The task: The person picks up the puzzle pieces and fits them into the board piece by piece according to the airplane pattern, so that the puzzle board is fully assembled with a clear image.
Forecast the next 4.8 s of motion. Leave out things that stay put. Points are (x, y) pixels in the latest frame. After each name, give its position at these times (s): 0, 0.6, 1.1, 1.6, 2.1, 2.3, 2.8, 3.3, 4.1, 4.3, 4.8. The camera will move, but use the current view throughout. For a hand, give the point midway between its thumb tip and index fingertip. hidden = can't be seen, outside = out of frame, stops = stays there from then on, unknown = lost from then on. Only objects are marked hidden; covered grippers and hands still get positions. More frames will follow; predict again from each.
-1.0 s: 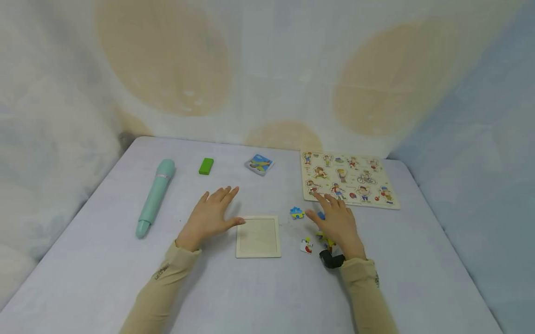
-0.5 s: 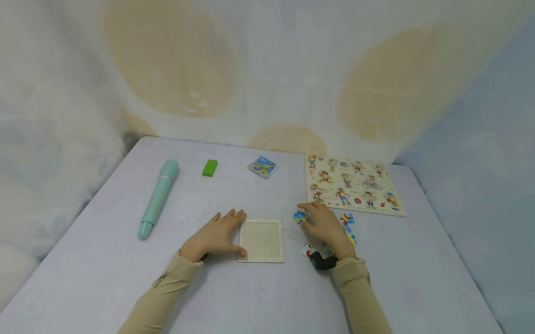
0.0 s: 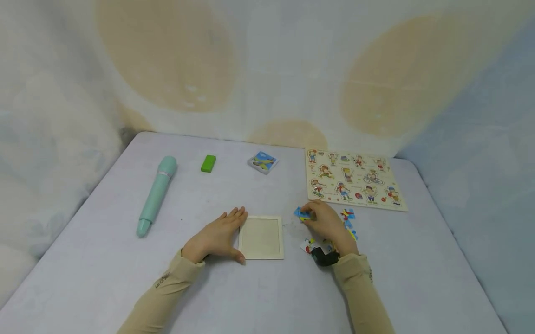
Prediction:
blue corner puzzle piece: (302, 214) (300, 213) (303, 214) (304, 214) (304, 213) (305, 213) (305, 212) (286, 212) (258, 225) (255, 225) (248, 225)
right hand: (304, 218) (305, 212) (304, 215) (307, 212) (306, 212) (306, 212) (306, 209) (289, 209) (261, 222) (259, 222) (252, 222)

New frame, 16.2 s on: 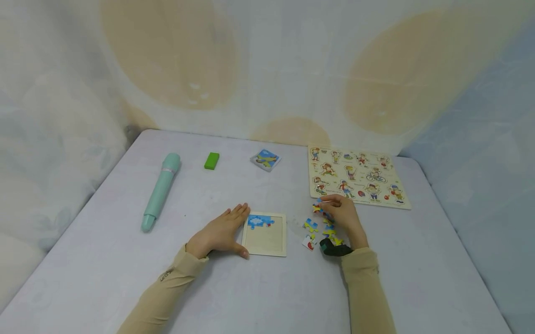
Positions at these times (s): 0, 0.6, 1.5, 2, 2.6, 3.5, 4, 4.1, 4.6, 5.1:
puzzle piece with red airplane tail: (318, 207) (297, 212) (278, 221) stops
right hand: (321, 202) (298, 206) (281, 214) (279, 216) (279, 217) (317, 206) (327, 215) (327, 215) (328, 216) (330, 213)

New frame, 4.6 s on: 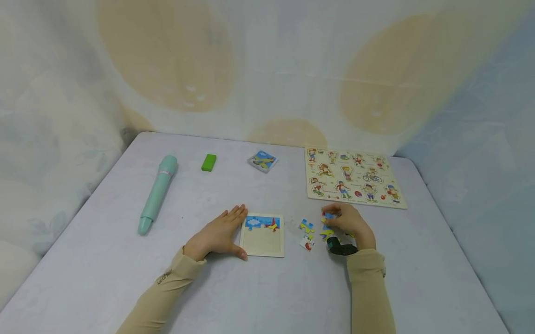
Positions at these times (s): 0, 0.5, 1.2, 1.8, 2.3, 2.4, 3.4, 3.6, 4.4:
blue puzzle piece with yellow and red tips: (328, 217) (329, 213) (320, 206) (286, 217) (273, 232) stops
right hand: (325, 217) (327, 213) (327, 206) (293, 216) (280, 232) (280, 232) (279, 233) (280, 233) (304, 219)

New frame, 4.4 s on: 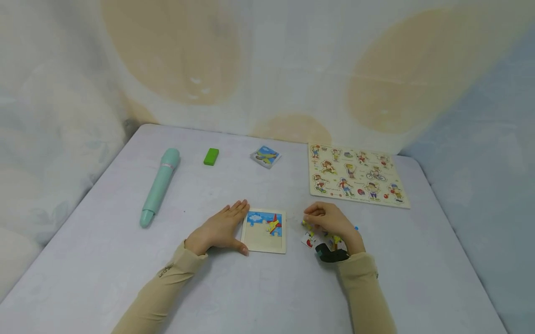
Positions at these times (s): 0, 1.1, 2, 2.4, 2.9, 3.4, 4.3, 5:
yellow airplane body puzzle piece: hidden (324, 214) (320, 212) (293, 214) (266, 229) stops
right hand: (306, 216) (325, 213) (323, 205) (298, 210) (271, 223) (269, 226) (271, 224) (307, 210)

